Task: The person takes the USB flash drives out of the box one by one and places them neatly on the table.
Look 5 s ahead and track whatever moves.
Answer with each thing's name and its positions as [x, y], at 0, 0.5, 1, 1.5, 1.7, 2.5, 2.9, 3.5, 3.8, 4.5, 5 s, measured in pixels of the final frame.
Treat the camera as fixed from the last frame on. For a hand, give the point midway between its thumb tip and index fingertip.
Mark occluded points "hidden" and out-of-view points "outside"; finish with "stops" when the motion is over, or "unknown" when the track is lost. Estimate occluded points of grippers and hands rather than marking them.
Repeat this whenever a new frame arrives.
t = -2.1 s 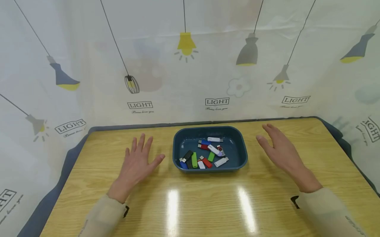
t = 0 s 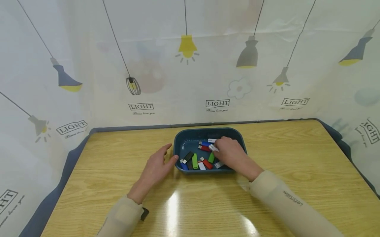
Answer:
white and purple USB drive: [214, 149] [232, 143] [257, 142] [262, 151] [261, 153] [262, 155] [262, 160] stops
right hand: [214, 149] [232, 145] [254, 145] [258, 155] [260, 158] [261, 157] [259, 150] [228, 143] [219, 145] [219, 152] [220, 150]

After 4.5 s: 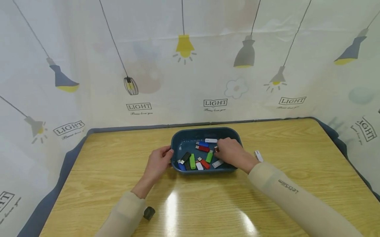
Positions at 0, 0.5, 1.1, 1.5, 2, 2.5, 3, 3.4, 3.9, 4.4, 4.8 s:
dark red and metal swivel USB drive: [217, 149] [218, 146] [230, 144] [253, 141] [267, 146] [268, 151] [267, 154] [267, 155] [268, 158] stops
right hand: [217, 152] [218, 149] [229, 147] [250, 144] [264, 148] [264, 155] [263, 158] [263, 158] [265, 153] [249, 140] [226, 145]

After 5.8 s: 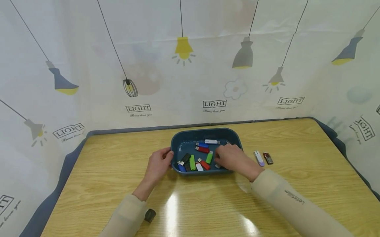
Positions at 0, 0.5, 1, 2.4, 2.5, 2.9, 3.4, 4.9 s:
white USB drive: [218, 165] hidden hidden [229, 146] [234, 146] [254, 143] [272, 146] [276, 156]
right hand: [216, 160] [218, 152] [219, 158] [228, 146] [232, 145] [251, 141] [269, 146] [272, 156]

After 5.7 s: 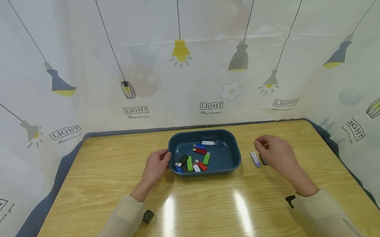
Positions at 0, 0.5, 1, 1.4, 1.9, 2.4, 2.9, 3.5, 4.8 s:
green USB drive: [207, 159] [207, 159] [207, 159] [205, 161] [208, 154] [208, 154] [209, 150] [221, 144] [272, 142]
right hand: [252, 142] [222, 147] [211, 151] [208, 156] [207, 156] [209, 154] [210, 152] [220, 146] [268, 142]

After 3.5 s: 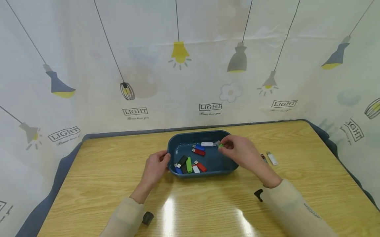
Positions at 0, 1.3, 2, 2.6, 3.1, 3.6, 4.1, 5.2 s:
dark teal plastic box: [204, 153] [204, 153] [204, 153] [204, 153] [204, 153] [205, 154] [210, 159] [212, 161]
green USB drive: [220, 145] [271, 142] [280, 152] [279, 154] [280, 156] hidden hidden [282, 158]
left hand: [172, 151] [172, 151] [172, 151] [172, 151] [172, 152] [173, 152] [177, 156] [178, 158]
right hand: [220, 147] [267, 143] [277, 152] [277, 156] [279, 156] [261, 144] [232, 139] [199, 150]

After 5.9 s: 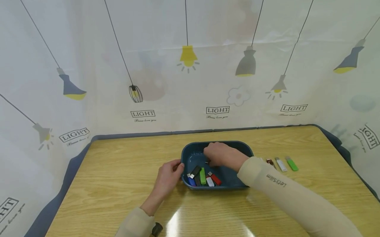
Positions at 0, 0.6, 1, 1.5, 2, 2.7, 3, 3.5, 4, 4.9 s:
dark red USB drive: [209, 163] [209, 161] [209, 159] [210, 151] [222, 147] [257, 143] [275, 143] [293, 144] [301, 155] [303, 162]
right hand: [210, 161] [209, 162] [211, 159] [210, 153] [222, 149] [253, 145] [269, 145] [286, 146] [294, 151] [295, 161]

